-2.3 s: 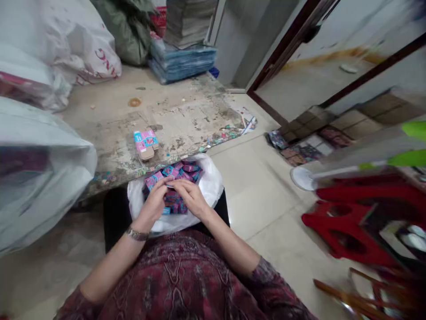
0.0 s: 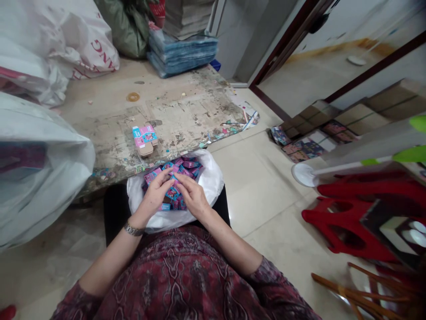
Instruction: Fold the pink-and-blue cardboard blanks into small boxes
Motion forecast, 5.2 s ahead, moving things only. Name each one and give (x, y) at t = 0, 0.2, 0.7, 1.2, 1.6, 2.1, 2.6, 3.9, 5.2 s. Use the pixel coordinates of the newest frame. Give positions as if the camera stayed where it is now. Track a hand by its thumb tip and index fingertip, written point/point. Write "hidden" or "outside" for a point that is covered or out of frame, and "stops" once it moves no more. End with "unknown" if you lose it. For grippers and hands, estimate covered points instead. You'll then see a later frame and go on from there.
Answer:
pink-and-blue cardboard box: (172, 185) (174, 186) (187, 169) (173, 178) (174, 183) (171, 182) (176, 186) stops
left hand: (176, 180)/(175, 169) (177, 182)/(176, 171) (177, 182)/(172, 171) (174, 178)/(173, 174) (166, 172)/(174, 170) (171, 181)/(174, 175) (172, 190)/(175, 173) (178, 190)/(180, 177) (175, 183)/(177, 176)
right hand: (177, 184)/(170, 173) (177, 185)/(170, 177) (194, 170)/(195, 159) (182, 180)/(182, 171) (180, 181)/(178, 173) (179, 184)/(175, 183) (179, 188)/(174, 178) (179, 184)/(173, 182) (176, 189)/(169, 185)

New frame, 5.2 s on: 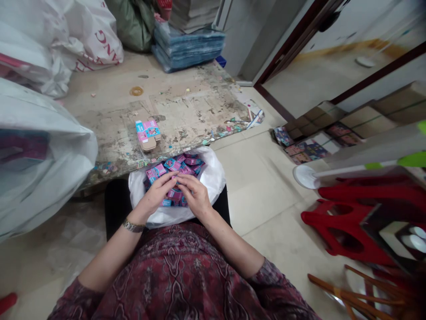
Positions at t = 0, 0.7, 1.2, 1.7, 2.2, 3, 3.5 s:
pink-and-blue cardboard box: (176, 184) (174, 186) (185, 170) hidden hidden hidden hidden
left hand: (177, 179)/(180, 172) (174, 178)/(180, 175) (177, 182)/(177, 177) (172, 182)/(174, 178) (166, 180)/(169, 177) stops
right hand: (178, 185)/(172, 180) (178, 185)/(173, 182) (190, 170)/(185, 164) (150, 156)/(145, 136) (148, 153)/(143, 137) (149, 149)/(144, 138) (147, 146)/(146, 145)

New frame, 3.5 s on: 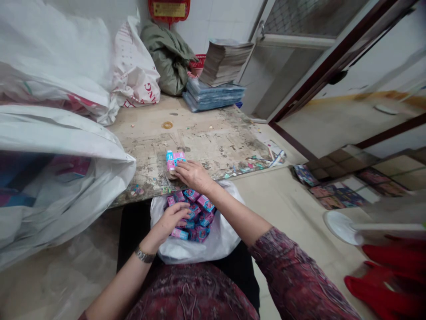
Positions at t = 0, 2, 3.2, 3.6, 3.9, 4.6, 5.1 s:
pink-and-blue cardboard box: (175, 161) (188, 192) (192, 195) (194, 196) (192, 200) (197, 200) (195, 201)
left hand: (190, 209)/(191, 207) (184, 191)/(185, 194) (186, 195)/(191, 191) (195, 205)/(194, 189) (194, 204)/(197, 198) (196, 200)/(198, 198) (197, 202)/(196, 200)
right hand: (175, 174)/(174, 172) (202, 188)/(197, 186) (197, 197)/(197, 200) (199, 198)/(198, 199) (196, 200)/(193, 202) (199, 201)/(203, 207) (200, 201)/(199, 202)

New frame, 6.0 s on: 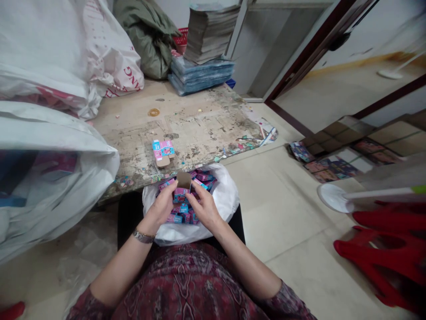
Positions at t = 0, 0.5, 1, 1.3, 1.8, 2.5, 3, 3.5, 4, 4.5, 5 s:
pink-and-blue cardboard box: (182, 188) (181, 191) (182, 192) (185, 193) (185, 195) (186, 194) (186, 194) (185, 195) (186, 197) (184, 187) (185, 190)
left hand: (178, 181)/(185, 179) (180, 187)/(184, 184) (180, 187)/(180, 184) (184, 190)/(185, 185) (186, 195)/(187, 188) (186, 195)/(187, 187) (187, 194)/(187, 186) (190, 198)/(188, 184) (183, 197)/(182, 184) (184, 187)/(182, 182) (183, 188)/(185, 182)
right hand: (186, 194)/(185, 179) (187, 192)/(181, 183) (189, 189)/(182, 186) (188, 190)/(182, 185) (190, 196)/(181, 188) (187, 193)/(182, 187) (188, 194)/(181, 185) (190, 194)/(184, 187) (192, 197)/(186, 187) (191, 191)/(192, 187) (190, 192)/(190, 183)

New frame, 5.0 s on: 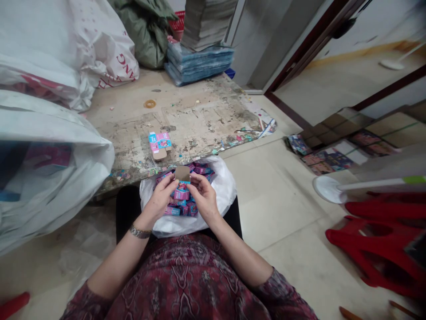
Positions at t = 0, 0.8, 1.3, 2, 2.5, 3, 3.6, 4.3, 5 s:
pink-and-blue cardboard box: (182, 183) (179, 188) (185, 189) (181, 191) (183, 190) (181, 189) (184, 188) (198, 175) hidden
left hand: (181, 180)/(183, 175) (178, 185)/(182, 179) (182, 192)/(183, 175) (180, 190)/(184, 183) (187, 194)/(190, 182) (184, 191)/(186, 179) (182, 186)/(186, 180) (182, 192)/(181, 184) (182, 203)/(182, 197)
right hand: (187, 185)/(188, 176) (186, 187)/(182, 187) (186, 193)/(182, 184) (184, 188)/(177, 188) (187, 187)/(181, 183) (183, 194)/(177, 185) (187, 193)/(183, 184) (201, 182)/(197, 173) (204, 184)/(203, 171)

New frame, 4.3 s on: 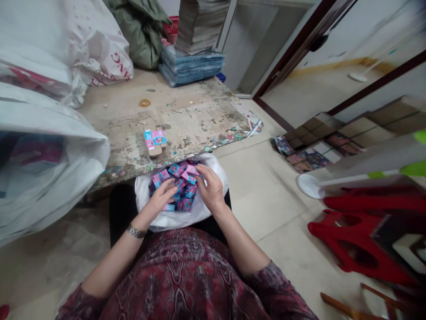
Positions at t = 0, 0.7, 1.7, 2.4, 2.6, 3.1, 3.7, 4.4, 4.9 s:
left hand: (178, 187)/(176, 180) (177, 198)/(177, 193) (178, 199)/(178, 194) (176, 196)/(179, 191) (175, 196)/(176, 191) (178, 198)/(178, 193) (178, 198)/(178, 193) (187, 187)/(182, 173) (189, 186)/(183, 169)
right hand: (195, 177)/(192, 168) (198, 180)/(197, 168) (191, 181)/(189, 174) (173, 184)/(167, 180) (179, 181)/(177, 174) (196, 172)/(195, 165) (195, 173)/(191, 166) (194, 174)/(193, 163) (193, 174)/(189, 170)

